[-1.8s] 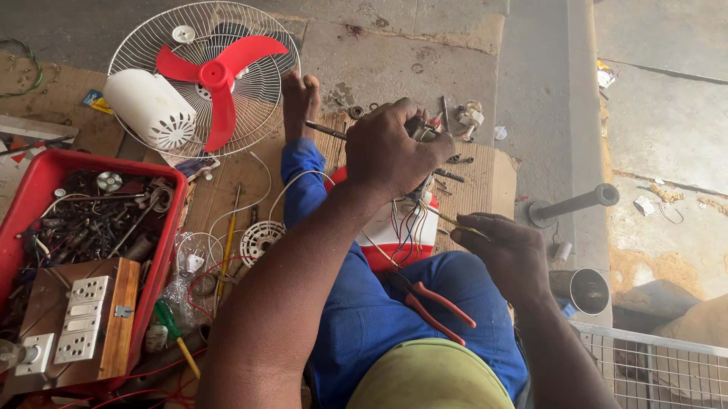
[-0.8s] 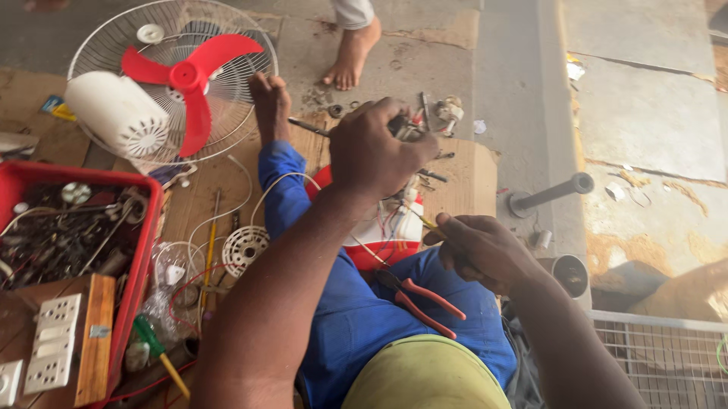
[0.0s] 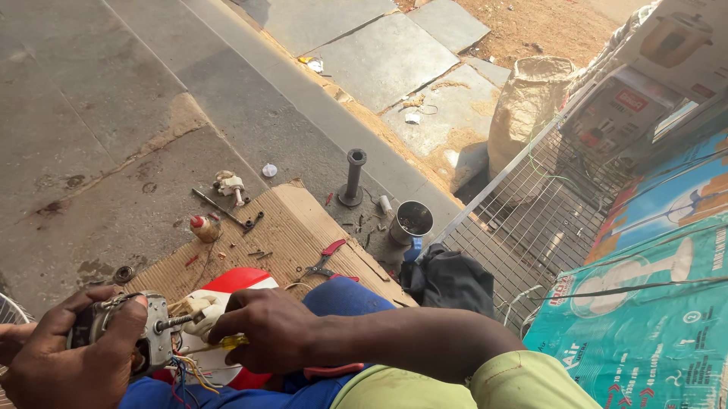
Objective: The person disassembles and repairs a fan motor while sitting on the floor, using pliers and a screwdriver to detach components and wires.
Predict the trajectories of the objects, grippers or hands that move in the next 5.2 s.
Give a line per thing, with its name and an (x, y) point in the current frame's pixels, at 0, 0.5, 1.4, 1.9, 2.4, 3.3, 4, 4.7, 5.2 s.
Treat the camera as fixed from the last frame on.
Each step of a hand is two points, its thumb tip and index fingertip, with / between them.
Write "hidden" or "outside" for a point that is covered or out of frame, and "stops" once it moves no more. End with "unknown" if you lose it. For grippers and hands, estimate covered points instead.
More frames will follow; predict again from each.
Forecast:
small yellow-handled screwdriver: (231, 341) (227, 343) (220, 346) (225, 349) (219, 349) (222, 349) (224, 340) (224, 343) (213, 353)
left hand: (132, 301)/(112, 295) (139, 303)/(114, 298) (152, 300)/(117, 288) (140, 306)/(113, 296) (138, 305)/(109, 297) (145, 305)/(113, 295) (145, 304)/(114, 297) (145, 304)/(114, 294) (135, 308)/(105, 299)
right hand: (217, 372)/(210, 340) (222, 354)/(230, 353) (221, 348)/(236, 357) (209, 368)/(206, 343) (222, 344)/(244, 356) (204, 367)/(215, 353) (231, 346)/(238, 336) (217, 344)/(238, 345) (192, 367)/(205, 353)

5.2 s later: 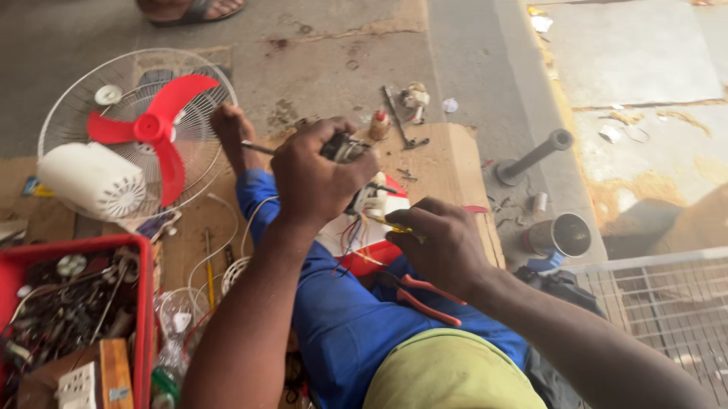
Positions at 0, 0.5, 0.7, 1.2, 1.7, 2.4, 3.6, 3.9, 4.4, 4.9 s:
metal fan motor with shaft and wires: (346, 165) (337, 168) (332, 170) (307, 165) (313, 167) (337, 189) (340, 169) (345, 165) (336, 161) (334, 162)
small yellow-handled screwdriver: (400, 228) (371, 222) (371, 223) hidden hidden (371, 253) (413, 185) (413, 182) (400, 166) (391, 171)
left hand: (370, 152)/(351, 130) (364, 152)/(346, 132) (354, 155)/(336, 136) (327, 160)/(314, 138) (335, 150)/(315, 126) (367, 168)/(340, 155) (377, 161)/(326, 126) (369, 160)/(327, 128) (362, 160)/(319, 132) (370, 160)/(321, 133)
right hand: (385, 229)/(389, 224) (380, 227)/(381, 233) (374, 228)/(377, 227) (350, 224)/(348, 227) (344, 226)/(335, 219) (379, 253)/(369, 249) (410, 194)/(413, 179) (407, 175)/(408, 171) (405, 173)/(405, 169) (398, 179)/(403, 194)

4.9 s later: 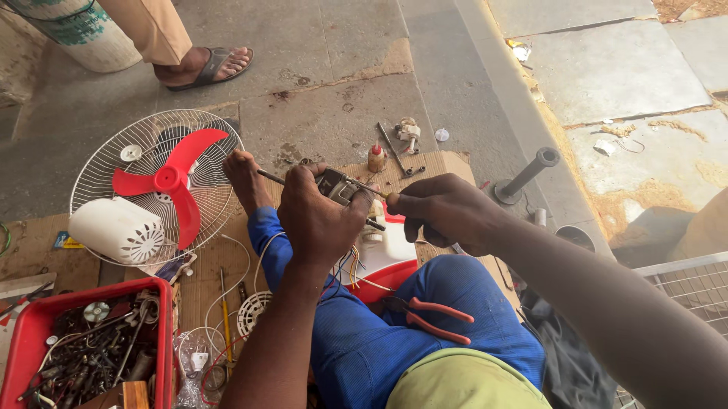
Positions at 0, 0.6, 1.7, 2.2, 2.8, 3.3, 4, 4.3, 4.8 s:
right hand: (394, 204)/(401, 217) (398, 187)/(404, 190) (395, 193)/(398, 187) (394, 189)/(400, 204) (392, 195)/(396, 188) (391, 188)/(396, 202) (393, 188)/(400, 193) (387, 205)/(389, 187) (383, 199)/(391, 183)

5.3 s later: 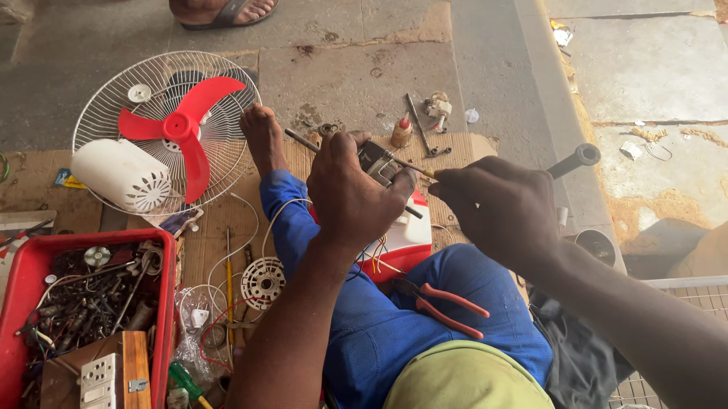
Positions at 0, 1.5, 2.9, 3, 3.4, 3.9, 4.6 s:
small yellow-handled screwdriver: (435, 178) (432, 188) (420, 187) (429, 188) (407, 173) (416, 182) (405, 174)
left hand: (405, 170)/(365, 137) (402, 177)/(365, 143) (405, 170)/(387, 139) (406, 166)/(385, 138) (402, 157)/(381, 142) (400, 161)/(381, 138) (404, 165)/(380, 135)
right hand: (440, 183)/(441, 178) (442, 178)/(432, 182) (438, 210)/(428, 186) (442, 193)/(435, 171) (427, 201)/(413, 178) (432, 169)/(415, 168) (414, 195)/(409, 178)

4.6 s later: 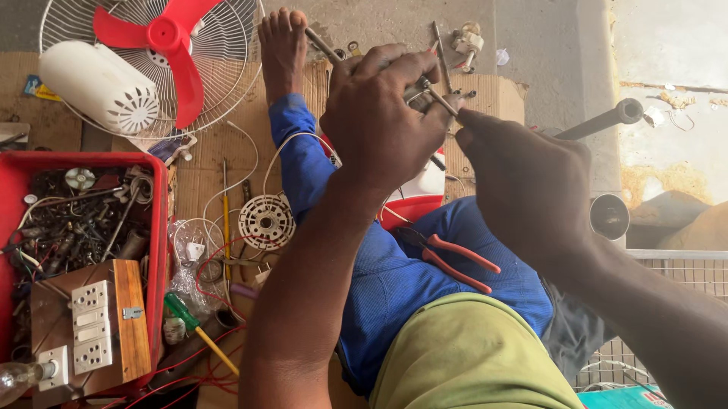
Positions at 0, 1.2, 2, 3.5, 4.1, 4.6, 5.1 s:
metal fan motor with shaft and wires: (409, 105) (414, 101) (405, 91) (403, 104) (392, 102) (396, 114) (400, 128)
small yellow-handled screwdriver: (457, 115) (469, 131) (463, 122) (462, 130) (437, 116) (441, 122) (440, 142)
left hand: (450, 103)/(427, 60) (442, 95)/(429, 58) (443, 86)/(419, 56) (440, 98)/(416, 59) (425, 99)/(408, 74) (432, 108)/(412, 82) (436, 120)/(415, 91)
right hand: (464, 142)/(461, 121) (486, 127)/(479, 103) (480, 108)/(457, 111) (480, 110)/(455, 110) (446, 132)/(437, 115) (450, 154)/(443, 132) (463, 134)/(448, 142)

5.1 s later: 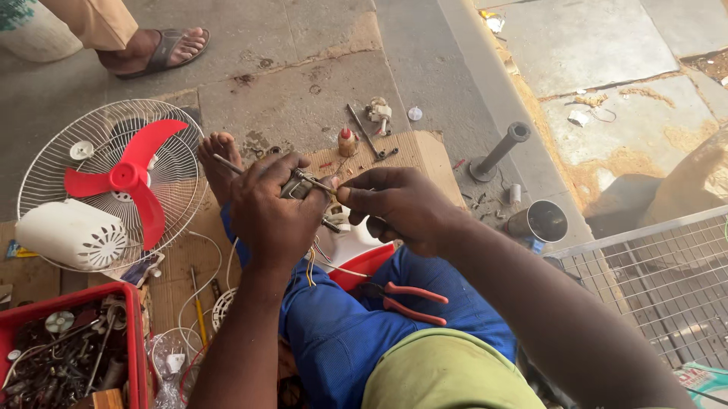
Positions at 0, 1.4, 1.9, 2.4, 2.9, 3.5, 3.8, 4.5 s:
metal fan motor with shaft and wires: (298, 191) (287, 179) (304, 181) (310, 176) (313, 171) (310, 187) stops
small yellow-handled screwdriver: (336, 193) (408, 157) (389, 188) (369, 165) (362, 188) (381, 218) (377, 218) (361, 211)
long thin motor screw: hidden (376, 169) (322, 197) (323, 195) (321, 202) (318, 210) stops
left hand: (327, 176)/(301, 157) (272, 126)/(285, 148) (281, 115)/(289, 140) (289, 117)/(292, 142) (289, 115)/(290, 133) (321, 140)/(311, 146) stops
right hand: (349, 183)/(345, 190) (390, 174)/(386, 170) (350, 208)/(345, 197) (340, 197)/(335, 186) (328, 206)/(322, 185) (391, 232)/(384, 209) (385, 232)/(378, 210) (374, 216)/(370, 204)

